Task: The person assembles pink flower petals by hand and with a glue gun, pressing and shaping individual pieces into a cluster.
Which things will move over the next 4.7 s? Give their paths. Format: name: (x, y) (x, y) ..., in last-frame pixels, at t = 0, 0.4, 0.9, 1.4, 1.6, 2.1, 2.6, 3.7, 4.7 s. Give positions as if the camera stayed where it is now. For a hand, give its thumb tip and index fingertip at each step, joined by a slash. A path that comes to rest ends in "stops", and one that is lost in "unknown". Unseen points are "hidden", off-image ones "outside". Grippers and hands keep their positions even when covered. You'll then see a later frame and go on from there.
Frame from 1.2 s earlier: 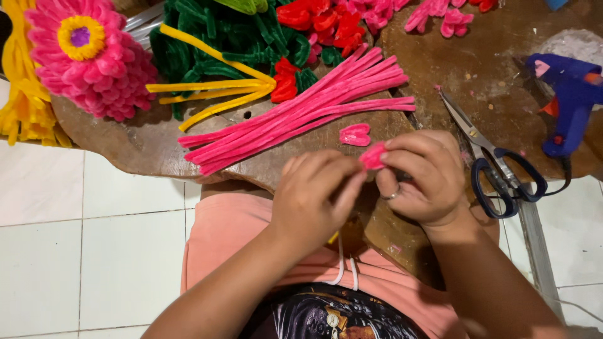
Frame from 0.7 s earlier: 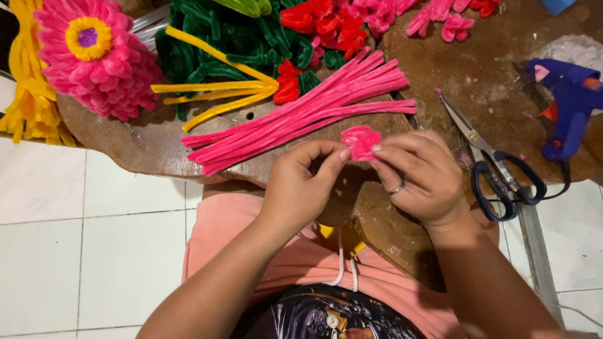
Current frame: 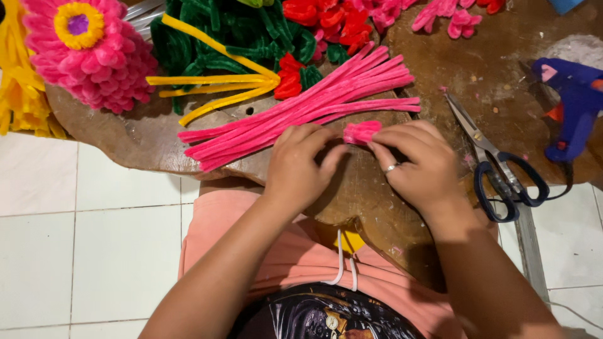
pink pipe-cleaner petal: (363, 130) (379, 125) (364, 132) (361, 132) (361, 133) (363, 132) (364, 133) (446, 210) (432, 217)
pink pipe-cleaner petal: (356, 138) (356, 138) (356, 138) (357, 139) (357, 140) (360, 140) (363, 140) (460, 258) (446, 270)
left hand: (342, 150)/(340, 136) (339, 159)/(347, 159) (317, 156)/(327, 139) (343, 144)/(350, 130) (344, 144)/(350, 134) (349, 143)/(349, 135) (352, 141)/(347, 133) (414, 232)/(416, 219) (405, 240)/(399, 230)
right hand: (371, 140)/(370, 140) (384, 134)/(385, 134) (373, 141)/(371, 140) (368, 143)/(367, 141) (368, 143)/(366, 141) (368, 144)/(366, 140) (368, 145)/(368, 141) (436, 228)/(459, 211) (436, 238)/(451, 226)

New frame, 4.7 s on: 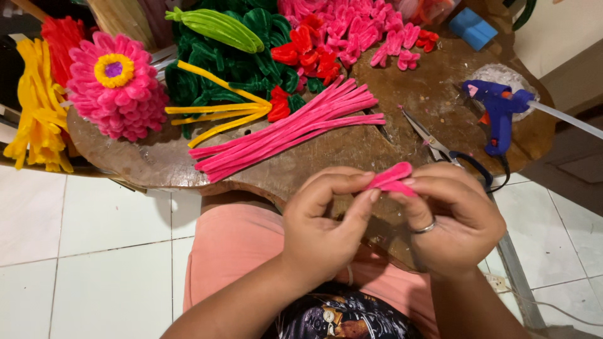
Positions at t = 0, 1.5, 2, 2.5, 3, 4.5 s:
pink pipe-cleaner petal: (392, 174) (390, 172) (390, 174) (399, 174) (402, 173) (393, 205)
pink pipe-cleaner petal: (398, 188) (399, 186) (399, 188) (407, 189) (411, 186) (393, 211)
left hand: (376, 191)/(371, 184) (376, 190)/(372, 180) (375, 192)/(372, 177) (381, 194)/(385, 184) (392, 195)/(389, 188) (397, 199)/(397, 193)
right hand: (397, 190)/(407, 183) (391, 192)/(412, 175) (395, 209)/(410, 160) (378, 204)/(391, 193) (394, 194)/(399, 180) (393, 206)/(389, 189)

